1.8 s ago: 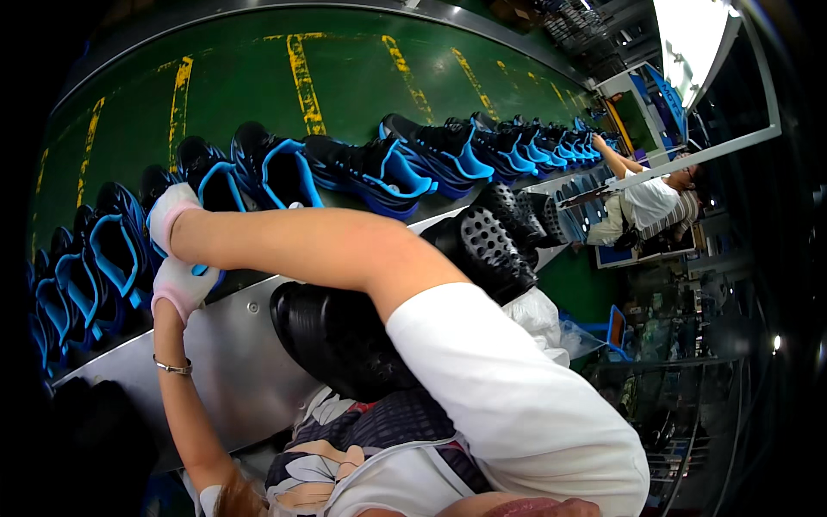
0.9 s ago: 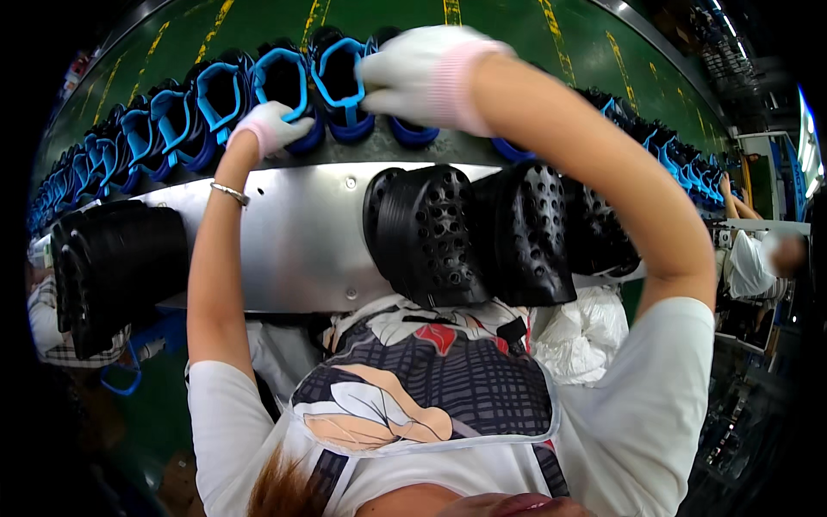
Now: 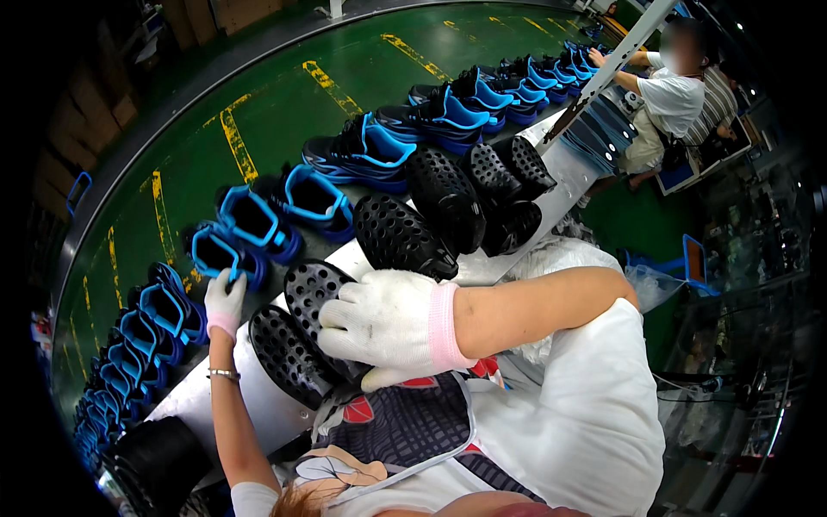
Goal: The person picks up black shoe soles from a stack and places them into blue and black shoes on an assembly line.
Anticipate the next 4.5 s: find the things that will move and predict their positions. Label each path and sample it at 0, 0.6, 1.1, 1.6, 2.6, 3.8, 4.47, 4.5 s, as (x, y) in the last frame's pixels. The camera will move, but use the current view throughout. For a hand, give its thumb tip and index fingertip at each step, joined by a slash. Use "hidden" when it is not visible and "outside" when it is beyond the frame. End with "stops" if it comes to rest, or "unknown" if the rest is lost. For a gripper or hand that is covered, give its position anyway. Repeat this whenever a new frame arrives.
black perforated shoe insert: (323, 308) (345, 280) (231, 312) (243, 266) hidden hidden hidden hidden
blue and black sneaker: (225, 256) (220, 259) (201, 257) (201, 257) (208, 258) (185, 301) stops
left hand: (240, 279)/(235, 278) (220, 294)/(200, 270) (174, 359)/(198, 305) (190, 307)/(217, 287) (252, 280)/(254, 282) (150, 309)/(131, 295) (137, 317)/(138, 292) (139, 318)/(138, 293)
right hand: (370, 377)/(342, 338) (354, 373)/(299, 331) (241, 370)/(203, 331) (213, 311)/(237, 281) (213, 259)/(222, 245) (325, 333)/(281, 308) (369, 387)/(323, 347) (364, 383)/(321, 343)

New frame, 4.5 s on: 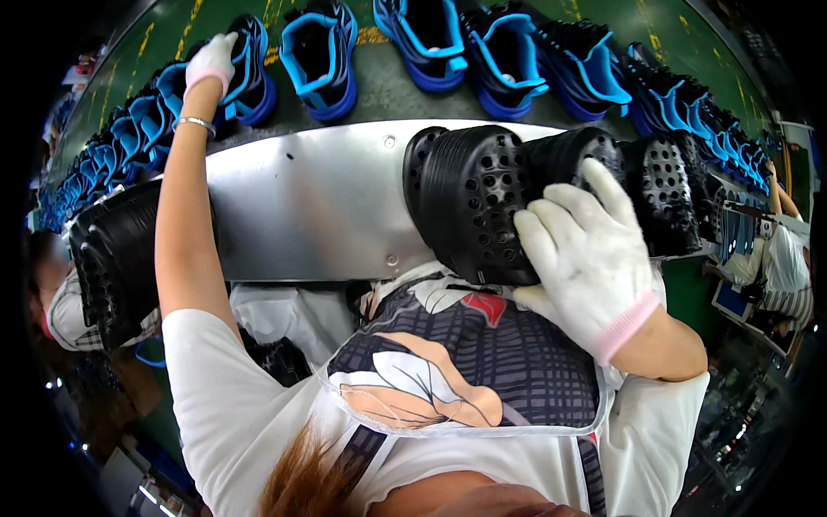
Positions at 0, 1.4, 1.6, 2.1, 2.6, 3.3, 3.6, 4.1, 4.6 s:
black perforated shoe insert: (498, 204) (498, 204) (498, 204) (389, 174) (337, 85) (379, 22) hidden hidden hidden
blue and black sneaker: (246, 72) (223, 80) stops
blue and black sneaker: (423, 39) (423, 39) (423, 39) (423, 39) (423, 39) (373, 25) (376, 28) (374, 28) (330, 31)
left hand: (219, 61)/(235, 34) (425, 149)/(419, 121) (405, 146)/(400, 119) (313, 84)/(417, 61) (286, 53)/(324, 49) (403, 74)/(394, 58) (414, 76)/(409, 71) (408, 83)/(397, 86) (362, 53)/(340, 69)
right hand: (526, 289)/(529, 224) (529, 293)/(529, 223) (543, 300)/(535, 220) (482, 252)/(446, 144) (357, 105)/(409, 77) (401, 21)/(440, 12) (370, 26)/(389, 18) (372, 29)/(388, 23) (502, 133)/(486, 89)

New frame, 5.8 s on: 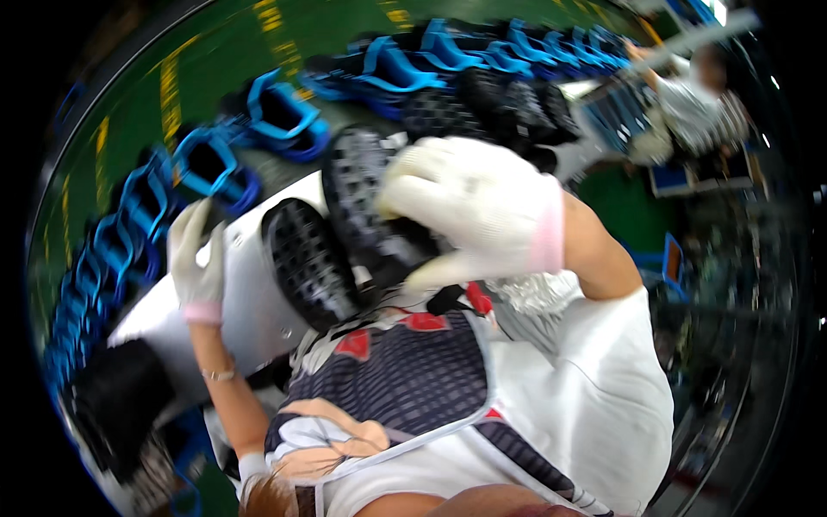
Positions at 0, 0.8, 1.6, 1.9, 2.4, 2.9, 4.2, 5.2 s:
black perforated shoe insert: (372, 200) (151, 196) (166, 232) (188, 207) (185, 175) hidden hidden hidden
black perforated shoe insert: (310, 262) (310, 262) (310, 262) (310, 262) (310, 262) (310, 262) (310, 262) (185, 255)
blue and black sneaker: (278, 119) (278, 119) (278, 119) (278, 119) (190, 176) (204, 169) (199, 159) (199, 159)
left hand: (215, 227)/(205, 200) (134, 234)/(129, 195) (148, 227)/(154, 206) (198, 217)/(205, 202) (229, 196)/(225, 200) (238, 205)/(238, 216) (215, 237)/(200, 218) (156, 243)/(168, 206)
right hand: (422, 275)/(396, 206) (245, 249)/(248, 209) (190, 234)/(208, 198) (201, 204)/(229, 177) (184, 180)/(211, 153) (198, 173)/(208, 164) (363, 296)/(320, 263) (251, 282)/(212, 202)

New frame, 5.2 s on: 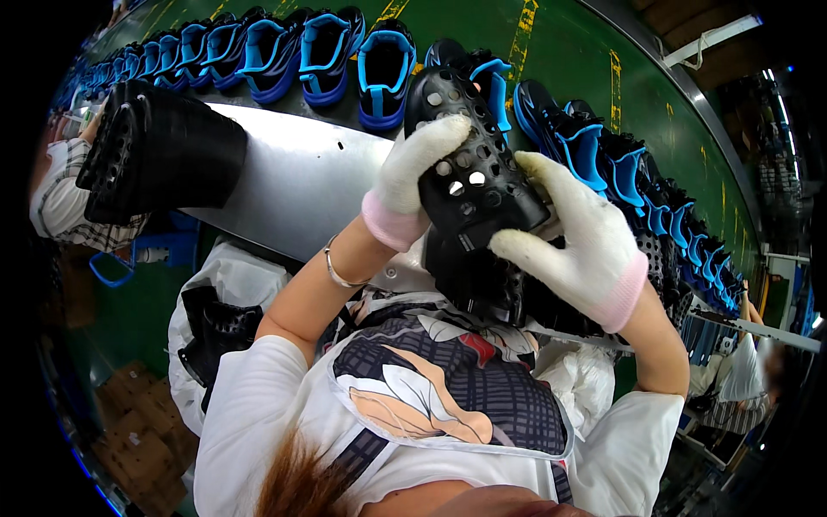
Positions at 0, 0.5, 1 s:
black perforated shoe insert: (468, 162) (505, 140) (488, 103)
blue and black sneaker: (476, 83) (476, 83) (460, 90)
left hand: (458, 123)/(481, 111) (486, 107)/(492, 119) (489, 164)/(488, 131)
right hand: (503, 243)/(524, 160) (531, 171)/(554, 155) (493, 100)/(519, 98)

